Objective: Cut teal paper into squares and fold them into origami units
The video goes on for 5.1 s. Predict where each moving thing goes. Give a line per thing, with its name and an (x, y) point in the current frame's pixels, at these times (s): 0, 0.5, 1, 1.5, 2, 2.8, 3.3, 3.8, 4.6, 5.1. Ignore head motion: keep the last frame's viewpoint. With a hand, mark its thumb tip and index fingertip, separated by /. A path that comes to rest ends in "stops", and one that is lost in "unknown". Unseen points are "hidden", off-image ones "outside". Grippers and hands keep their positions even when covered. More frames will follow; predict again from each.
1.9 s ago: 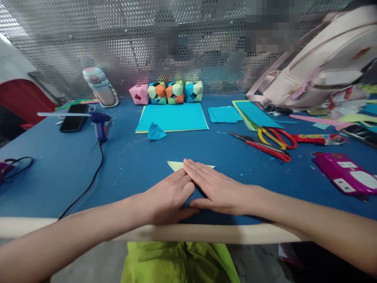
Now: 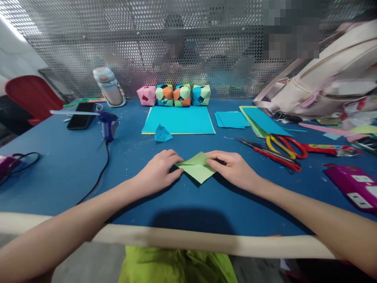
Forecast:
light green origami paper square: (198, 167) (200, 175) (195, 178) stops
left hand: (181, 168)/(184, 164) (180, 164)/(185, 167) (176, 163)/(182, 168) (174, 161)/(177, 167) (176, 164)/(176, 168) (176, 163)/(176, 167) (176, 163)/(176, 167) (175, 162)/(176, 166) (182, 163)/(184, 166) (177, 161)/(177, 165)
right hand: (208, 160)/(200, 161) (210, 166)/(200, 164) (208, 173)/(193, 175) (208, 178)/(192, 179) (207, 179)/(194, 179) (204, 183)/(196, 184) (203, 183)/(195, 183) stops

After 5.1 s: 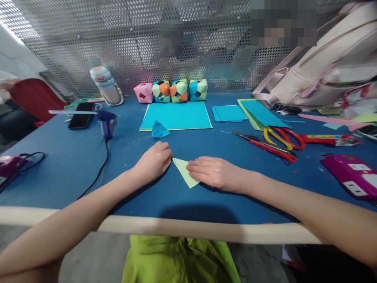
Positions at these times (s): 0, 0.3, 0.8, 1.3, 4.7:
light green origami paper square: (189, 172) (190, 172) (191, 175) (190, 174) (179, 147)
left hand: (173, 156)/(173, 160) (198, 190)/(199, 166) (203, 204)/(194, 165) (198, 197)/(182, 164) (170, 146)/(162, 157)
right hand: (196, 177)/(188, 177) (195, 177)/(192, 178) (195, 178)/(194, 180) (201, 179)/(192, 175) outside

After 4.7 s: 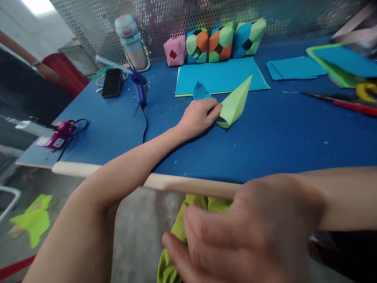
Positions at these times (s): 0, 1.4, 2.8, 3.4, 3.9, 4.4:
light green origami paper square: (234, 105) (233, 95) (234, 112) (232, 110) (230, 110) (236, 111)
left hand: (220, 105)/(209, 119) (229, 92)/(222, 87) (237, 106)/(228, 100) (230, 95)/(223, 99) (215, 95)/(218, 94) (224, 89)/(219, 89)
right hand: (199, 279)/(177, 263) (245, 99)/(242, 103) (247, 92)/(234, 99) (248, 93)/(247, 101) (253, 92)/(251, 101) (257, 88)/(250, 101)

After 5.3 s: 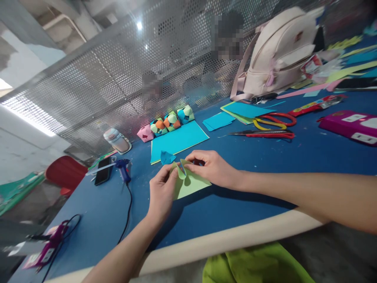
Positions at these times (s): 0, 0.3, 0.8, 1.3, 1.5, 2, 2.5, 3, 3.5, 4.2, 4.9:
left hand: (178, 169)/(182, 166) (181, 171)/(184, 172) (182, 170)/(186, 170) (186, 171)/(184, 175) (186, 171)/(184, 176) (182, 169)/(183, 174) (187, 173)/(187, 175) (181, 169)/(181, 173) (187, 173)/(185, 174) (185, 173)/(184, 176) (184, 177)/(182, 176)
right hand: (184, 165)/(184, 168) (183, 167)/(188, 172) (177, 170)/(191, 169) (180, 176)/(191, 171) (181, 177)/(189, 172) (182, 171)/(186, 172) (184, 171)/(190, 172) (187, 176)/(187, 176) (189, 172)/(188, 174) (188, 171)/(188, 174) (193, 171)/(184, 176)

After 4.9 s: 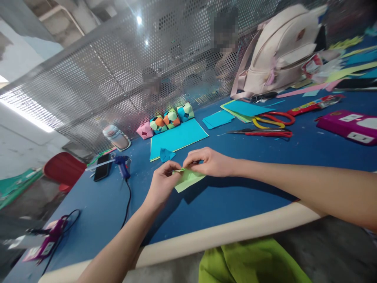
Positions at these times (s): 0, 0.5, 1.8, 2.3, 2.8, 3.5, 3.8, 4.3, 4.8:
right hand: (192, 168)/(184, 172) (191, 168)/(185, 175) (187, 172)/(188, 176) (186, 170)/(188, 175) (188, 172)/(188, 176) (189, 173)/(191, 178) (188, 165)/(183, 165) (188, 166)/(186, 162) (189, 164)/(192, 166)

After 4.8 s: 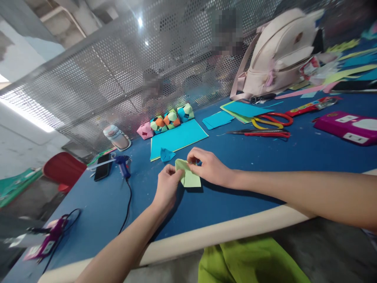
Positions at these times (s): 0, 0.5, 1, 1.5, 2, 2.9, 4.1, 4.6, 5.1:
right hand: (189, 164)/(192, 165) (192, 164)/(182, 168) (185, 167)/(186, 168) (186, 167)/(185, 166) (185, 163)/(183, 166) (186, 170)/(186, 173) (187, 168)/(191, 170) (188, 167)/(183, 169) (188, 169)/(177, 166)

